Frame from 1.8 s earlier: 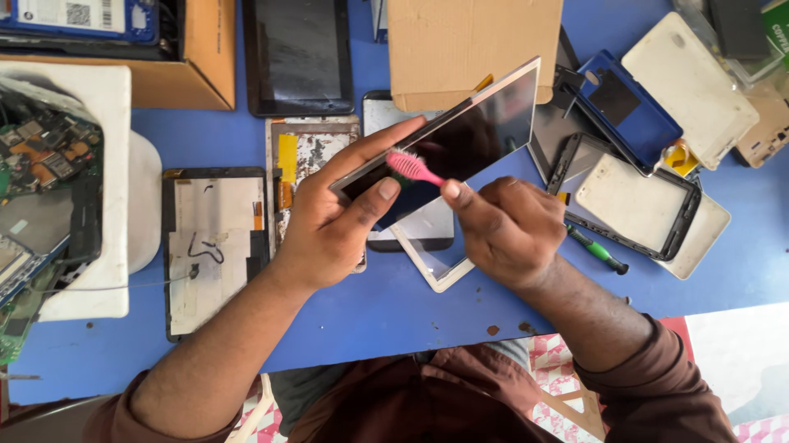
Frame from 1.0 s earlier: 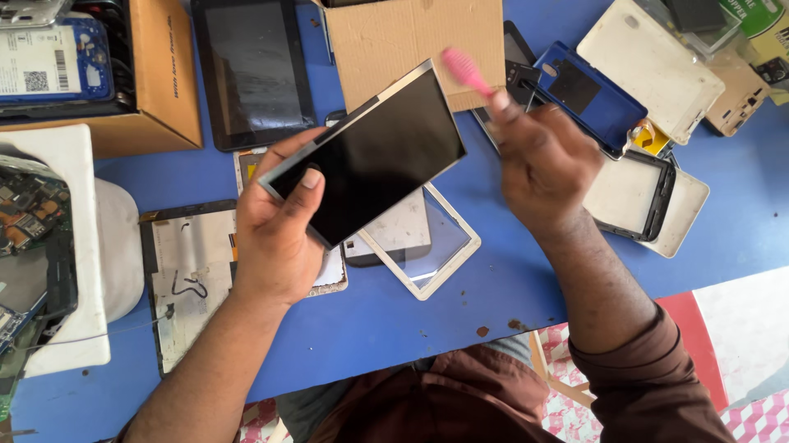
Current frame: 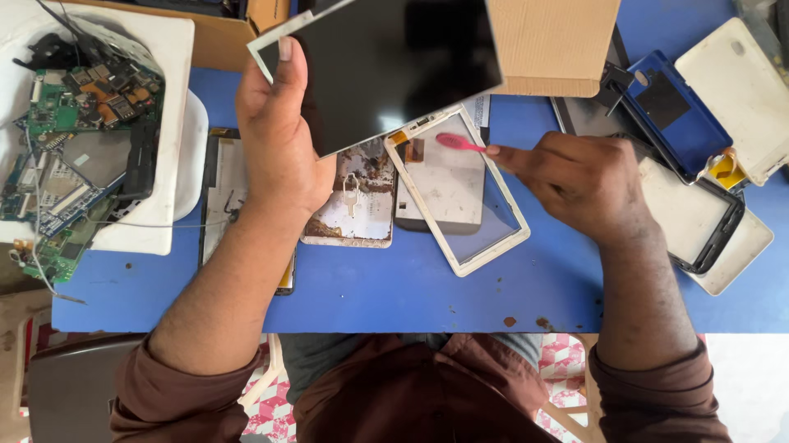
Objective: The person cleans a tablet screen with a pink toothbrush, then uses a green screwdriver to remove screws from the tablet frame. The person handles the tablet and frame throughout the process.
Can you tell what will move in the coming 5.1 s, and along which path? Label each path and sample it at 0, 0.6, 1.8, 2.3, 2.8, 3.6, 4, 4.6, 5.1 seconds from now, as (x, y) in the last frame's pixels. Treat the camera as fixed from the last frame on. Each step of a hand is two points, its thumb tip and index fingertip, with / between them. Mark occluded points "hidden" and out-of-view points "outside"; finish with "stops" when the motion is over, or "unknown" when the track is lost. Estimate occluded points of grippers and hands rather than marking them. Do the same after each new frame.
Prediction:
tablet LCD panel with metal back: (388, 62) (431, 64) (406, 119) (448, 126) (436, 143) (467, 171) (612, 119) (483, 150) (501, 150)
pink toothbrush: (481, 149) (449, 146) hidden hidden hidden (546, 161) stops
left hand: (289, 48)/(310, 30) (346, 93)/(375, 60) (337, 89)/(350, 99) (388, 108)/(420, 104) (381, 113)/(400, 107) (436, 145)/(436, 142) (396, 97)/(388, 103) (402, 149)/(388, 115) (389, 121)/(383, 118)
right hand: (508, 163)/(504, 157) (477, 164)/(482, 166) (607, 126)/(608, 122) unknown

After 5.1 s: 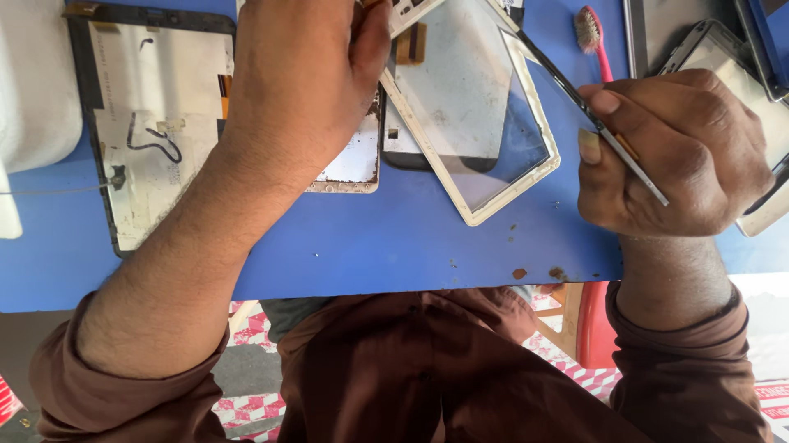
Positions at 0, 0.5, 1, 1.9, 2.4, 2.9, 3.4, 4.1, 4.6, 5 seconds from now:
tablet LCD panel with metal back: (565, 86) (582, 99) (439, 76) (408, 66) (473, 48) (565, 52) (522, 128) (495, 146) (508, 144) (508, 150)
white tablet frame with touch glass: (466, 105) (451, 76) (426, 60) (406, 61) (425, 77) (424, 73) (449, 126) (451, 131) (463, 129) (469, 136)
left hand: (385, 12)/(376, 7) (400, 1)/outside outside outside outside outside (449, 23)/(458, 33) (446, 23)/(461, 38) (451, 21)/(474, 45) (456, 22)/(480, 40)
right hand: (583, 117)/(609, 98) (609, 129)/(639, 119) (448, 169)/(465, 141) (430, 229)/(446, 146) (530, 162)/(560, 104) (671, 110)/(695, 73) (602, 48)/outside (564, 76)/(633, 8) (592, 73)/(650, 20) (595, 68)/(629, 43)

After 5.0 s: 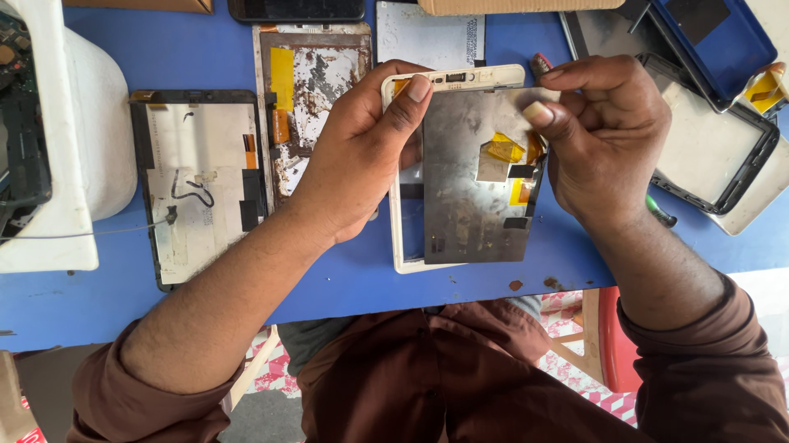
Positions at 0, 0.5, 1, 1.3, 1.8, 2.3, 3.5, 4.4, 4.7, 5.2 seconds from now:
tablet LCD panel with metal back: (481, 175) (475, 171) (455, 165) (438, 122) (428, 105) (433, 114) (374, 85) (392, 101) stops
white tablet frame with touch glass: (454, 167) (463, 155) (449, 146) (428, 111) (419, 97) (427, 104) (367, 79) (385, 96) stops
left hand: (421, 83)/(444, 93) (445, 119)/(459, 66) (443, 118)/(442, 69) (395, 73)/(402, 42) (370, 63)/(375, 34) (406, 105)/(388, 39) (289, 24)/(278, 1) (321, 63)/(337, 57) (332, 63)/(346, 52) (355, 65)/(348, 44)
right hand: (538, 104)/(561, 83) (528, 107)/(563, 82) (505, 133)/(553, 68) (474, 184)/(526, 68) (504, 121)/(516, 71) (505, 134)/(510, 109) (450, 158)/(465, 76) (458, 127)/(482, 105) (463, 133)/(482, 109) (455, 139)/(480, 112)

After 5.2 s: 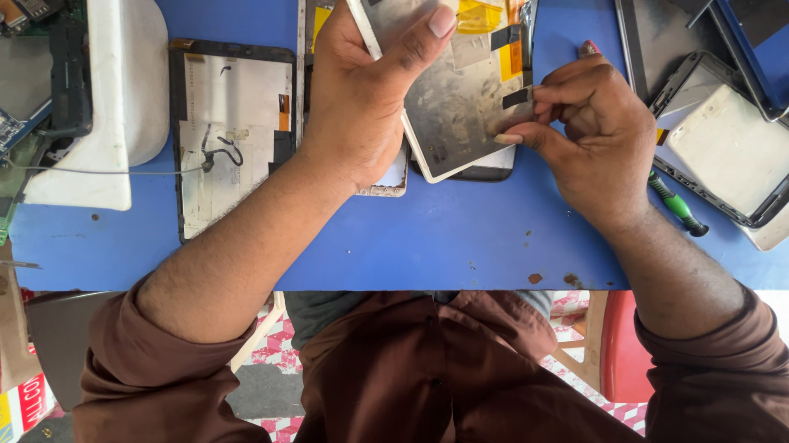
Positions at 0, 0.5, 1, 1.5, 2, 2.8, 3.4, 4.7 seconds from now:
tablet LCD panel with metal back: (456, 74) (476, 59) (480, 68) (482, 72) (486, 73) (503, 101) (520, 121) (517, 154)
white tablet frame with touch glass: (450, 68) (473, 51) (478, 56) (479, 61) (484, 63) (499, 90) (517, 110) (518, 145)
left hand: (435, 31)/(428, 10) (455, 22)/outside (475, 61)/outside (469, 66)/(451, 1) (474, 68)/(463, 21) (492, 99)/(485, 41) (518, 114)/(514, 66) (534, 141)/(528, 119)
right hand: (511, 127)/(545, 100) (530, 139)/(538, 96) (522, 156)/(536, 140) (524, 164)/(547, 146) (531, 163)/(550, 146) (551, 162)/(569, 162) (601, 161)/(589, 113) (565, 153)/(580, 155)

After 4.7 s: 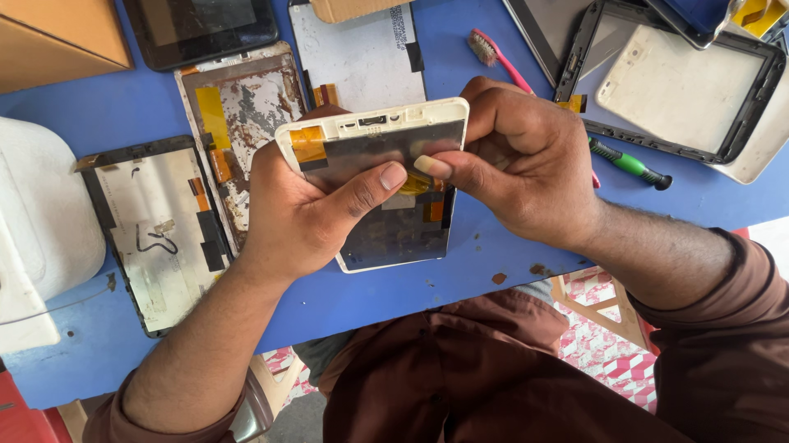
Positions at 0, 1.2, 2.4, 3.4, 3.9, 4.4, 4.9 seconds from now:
tablet LCD panel with metal back: (388, 187) (317, 155) (315, 151) (337, 145) (351, 158) (369, 165) (345, 153)
white tablet frame with touch glass: (386, 178) (310, 149) (310, 145) (331, 137) (347, 151) (364, 157) (340, 146)
left hand: (394, 173)/(390, 147) (280, 123)/(270, 108) (290, 128)/(262, 97) (308, 128)/(286, 99) (333, 141)/(321, 108) (351, 154)/(343, 121) (317, 133)/(305, 96)
right hand: (439, 169)/(456, 165) (419, 167)/(393, 149) (401, 192)/(398, 173) (404, 181)/(419, 167) (415, 180)/(416, 177) (417, 178)/(428, 183) (401, 198)/(398, 175)

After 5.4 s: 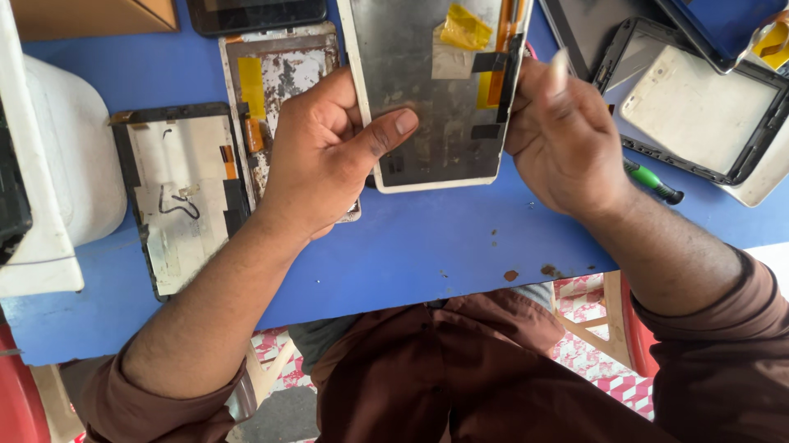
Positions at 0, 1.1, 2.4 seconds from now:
tablet LCD panel with metal back: (434, 71) (409, 76) (413, 78)
white tablet frame with touch glass: (434, 65) (408, 71) (413, 73)
left hand: (414, 119)/(411, 95) (364, 79)/(373, 57) (372, 81)/(359, 121)
right hand: (557, 82)/(477, 75) (538, 106)/(475, 95) (453, 138)/(453, 95)

